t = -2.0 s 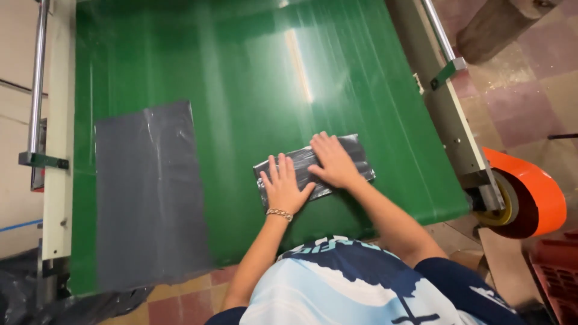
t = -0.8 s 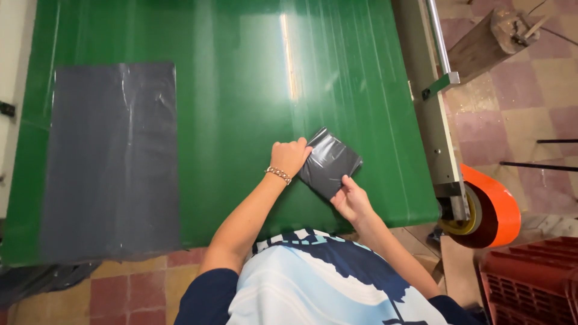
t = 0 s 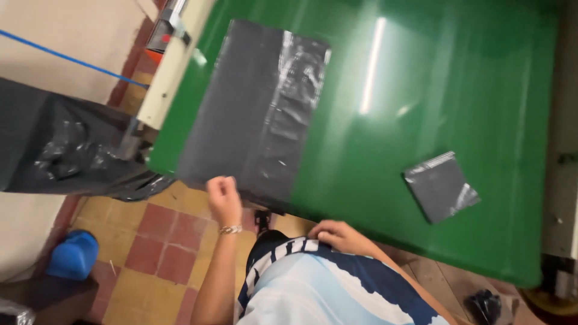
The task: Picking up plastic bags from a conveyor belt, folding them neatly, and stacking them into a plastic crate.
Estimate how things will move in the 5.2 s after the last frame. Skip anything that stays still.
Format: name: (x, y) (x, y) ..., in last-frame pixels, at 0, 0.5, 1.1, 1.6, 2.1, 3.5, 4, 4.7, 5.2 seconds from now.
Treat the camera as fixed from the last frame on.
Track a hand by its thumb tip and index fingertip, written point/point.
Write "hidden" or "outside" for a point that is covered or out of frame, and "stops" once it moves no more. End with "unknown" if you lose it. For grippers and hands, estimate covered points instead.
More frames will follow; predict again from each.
black plastic bag: (257, 113) (259, 128) (247, 124) (275, 97) (274, 97) (262, 110) (263, 112) (265, 133) (278, 128)
left hand: (231, 179)/(229, 182) (188, 185)/(186, 188) (167, 155)/(182, 146) (232, 67)/(230, 53) (240, 71)/(218, 36) (218, 79)/(221, 77) (254, 119)/(253, 90) (247, 112)/(246, 133) (265, 111)/(257, 105)
right hand: (317, 234)/(311, 234) (274, 220)/(275, 216) (296, 187)/(301, 170) (312, 67)/(308, 70) (314, 72)/(323, 61) (301, 130)/(294, 123) (238, 112)/(258, 85) (257, 154)/(254, 152) (287, 138)/(284, 138)

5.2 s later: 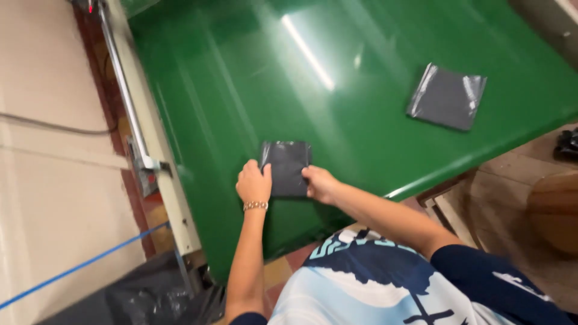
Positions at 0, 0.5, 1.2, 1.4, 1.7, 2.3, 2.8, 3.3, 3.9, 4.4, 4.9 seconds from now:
black plastic bag: (447, 97) (447, 97) (447, 90) (448, 94) (464, 106) (366, 185) (435, 178) outside outside hidden hidden
black plastic bag: (286, 168) (410, 124) (483, 79) (480, 84) (500, 94) (382, 191) (450, 182) outside outside hidden hidden
left hand: (267, 166)/(258, 168) (363, 131)/(352, 132) (438, 81)/(418, 80) (437, 83)/(422, 80) (456, 108)/(454, 100) (337, 188)/(321, 173) (399, 199)/(396, 191) (547, 266)/(543, 260) (570, 271)/(563, 264) (500, 256)/(493, 254) (355, 249)/(351, 244)
right hand: (300, 170)/(298, 172) (394, 135)/(403, 115) (474, 90)/(493, 63) (472, 93)/(495, 61) (474, 109)/(466, 76) (382, 180)/(376, 178) (465, 178)/(460, 171) outside outside outside (434, 189)/(435, 177)

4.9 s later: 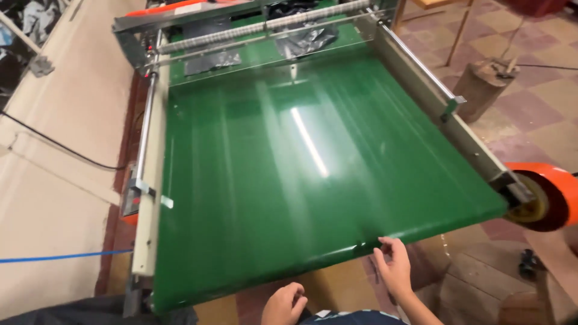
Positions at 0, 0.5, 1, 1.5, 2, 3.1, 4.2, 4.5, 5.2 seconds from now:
crinkled black plastic bag: hidden hidden (290, 36) (290, 36) (290, 36) (365, 146) (380, 142) (387, 139) (376, 140)
left hand: (305, 300)/(303, 295) (273, 289)/(273, 284) (278, 286)/(279, 280) (298, 267)/(298, 265) (330, 239)/(331, 237) (382, 172)/(376, 166) (423, 225)/(421, 219) (429, 230)/(430, 225) (405, 204)/(397, 201)
right hand: (378, 251)/(380, 242) (351, 245)/(352, 238) (346, 243)/(348, 238) (365, 240)/(366, 235) (398, 226)/(400, 222) (415, 214)/(431, 213) (431, 239)/(432, 243) (447, 244)/(453, 250) (407, 202)/(408, 204)

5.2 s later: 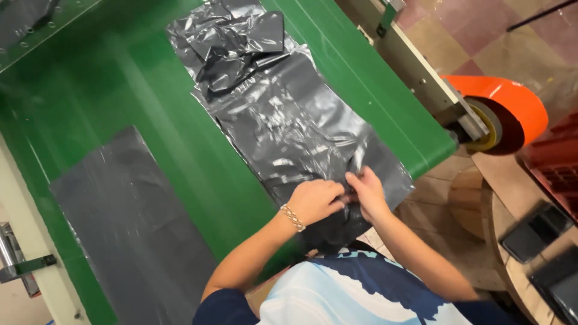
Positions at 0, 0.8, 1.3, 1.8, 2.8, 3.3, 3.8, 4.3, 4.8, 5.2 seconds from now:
crinkled black plastic bag: (289, 126) (296, 104) (297, 132) (303, 137) (319, 117) (317, 112) (307, 123) (297, 130) (267, 96) (267, 84)
left hand: (343, 199)/(334, 194) (243, 58)/(236, 63) (317, 194)/(321, 192) (318, 169)/(320, 162) (288, 30)/(286, 29) (279, 22)/(279, 15) (311, 113)/(289, 86) (302, 127)/(286, 103) (203, 116)/(238, 110) (235, 110)/(232, 118)
right hand: (349, 175)/(351, 172) (368, 201)/(368, 204) (376, 194)/(373, 197) (383, 201)/(394, 198) (386, 195)/(393, 193) (390, 193)/(397, 192) (376, 214)/(372, 208) (357, 208)/(358, 202) (271, 65)/(271, 68) (298, 50)/(307, 27)

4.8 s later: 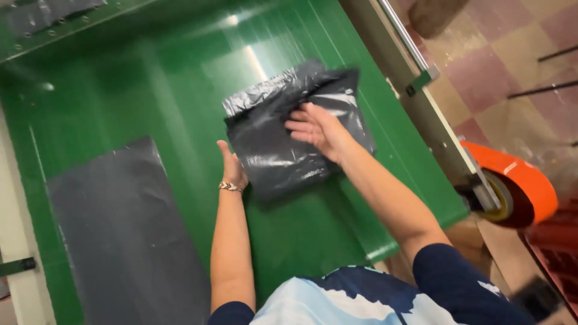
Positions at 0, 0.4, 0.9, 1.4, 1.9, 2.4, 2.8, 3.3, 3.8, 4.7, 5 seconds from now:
crinkled black plastic bag: (296, 135) (291, 119) (285, 117) (289, 111) (298, 142) (300, 138) (300, 140) (322, 144) (315, 151) stops
black plastic bag: (125, 239) (125, 239) (125, 239) (125, 239) (125, 239) (125, 239) (125, 239) (125, 239) (125, 239) (114, 222) (141, 202)
left hand: (224, 141)/(259, 139) (253, 135)/(248, 142) (311, 135)/(293, 112) (292, 126)/(292, 119) (231, 153)/(241, 147) (257, 172)/(258, 158) (276, 181)/(270, 178) (297, 146)/(303, 160) (257, 203)/(240, 195) (43, 246)/(34, 243) (70, 191)/(46, 186)
right hand: (308, 108)/(304, 109) (325, 88)/(337, 68) (311, 92)/(326, 80) (309, 78)/(311, 69) (351, 125)/(339, 115) (350, 127)/(341, 119) (350, 151)/(341, 140) (338, 172)/(329, 171) (330, 161)/(336, 151) (142, 200)/(139, 196) (136, 162)/(138, 140)

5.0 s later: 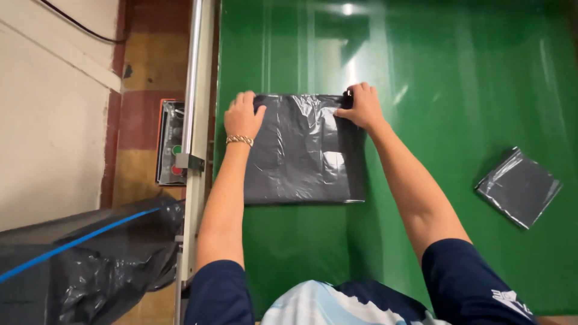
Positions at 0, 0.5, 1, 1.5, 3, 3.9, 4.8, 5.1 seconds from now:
crinkled black plastic bag: (518, 188) (518, 188) (518, 188) (518, 188) outside outside outside outside
black plastic bag: (304, 149) (301, 165) (301, 170) (309, 187) outside outside outside outside
left hand: (264, 110)/(251, 95) (219, 136)/(245, 143) (264, 196)/(260, 198) (289, 165)/(289, 181) (572, 223)/(575, 218) outside outside outside
right hand: (336, 112)/(347, 93) (349, 183)/(344, 180) (295, 218)/(287, 195) (326, 210)/(325, 207) outside outside outside outside

